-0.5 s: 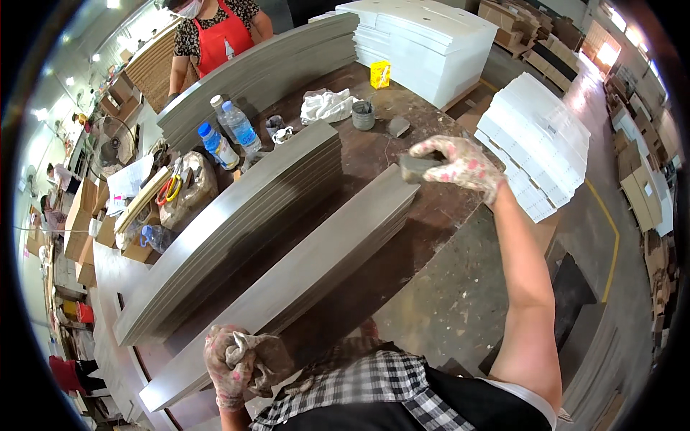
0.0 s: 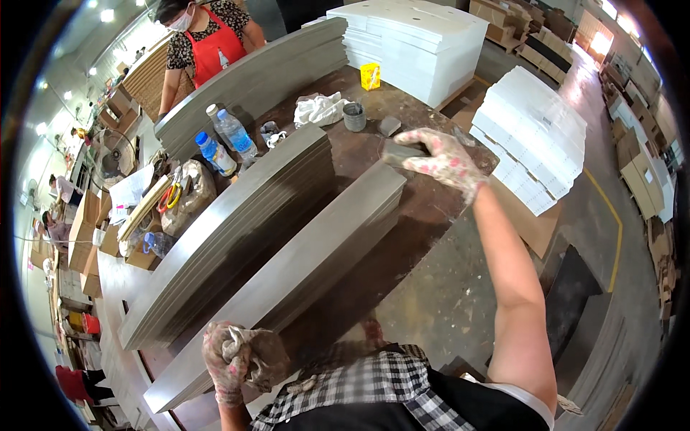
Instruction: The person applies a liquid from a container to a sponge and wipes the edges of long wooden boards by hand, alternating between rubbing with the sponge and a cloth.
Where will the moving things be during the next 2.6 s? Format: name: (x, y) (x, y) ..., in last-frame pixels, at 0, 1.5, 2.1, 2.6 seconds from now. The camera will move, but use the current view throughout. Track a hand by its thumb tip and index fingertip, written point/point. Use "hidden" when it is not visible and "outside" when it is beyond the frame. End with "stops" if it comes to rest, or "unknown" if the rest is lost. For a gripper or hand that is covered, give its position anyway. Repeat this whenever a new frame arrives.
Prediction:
small gray sponge block: (401, 155) (187, 401) (184, 391) (427, 190)
crumpled stained gray cloth: (258, 357) outside (241, 430) (281, 389)
left hand: (249, 345)/(241, 338) (240, 429)/(227, 415) (235, 425)/(227, 417) (275, 386)/(267, 376)
right hand: (409, 168)/(402, 144) (198, 404)/(173, 392) (198, 396)/(176, 384) (423, 198)/(423, 172)

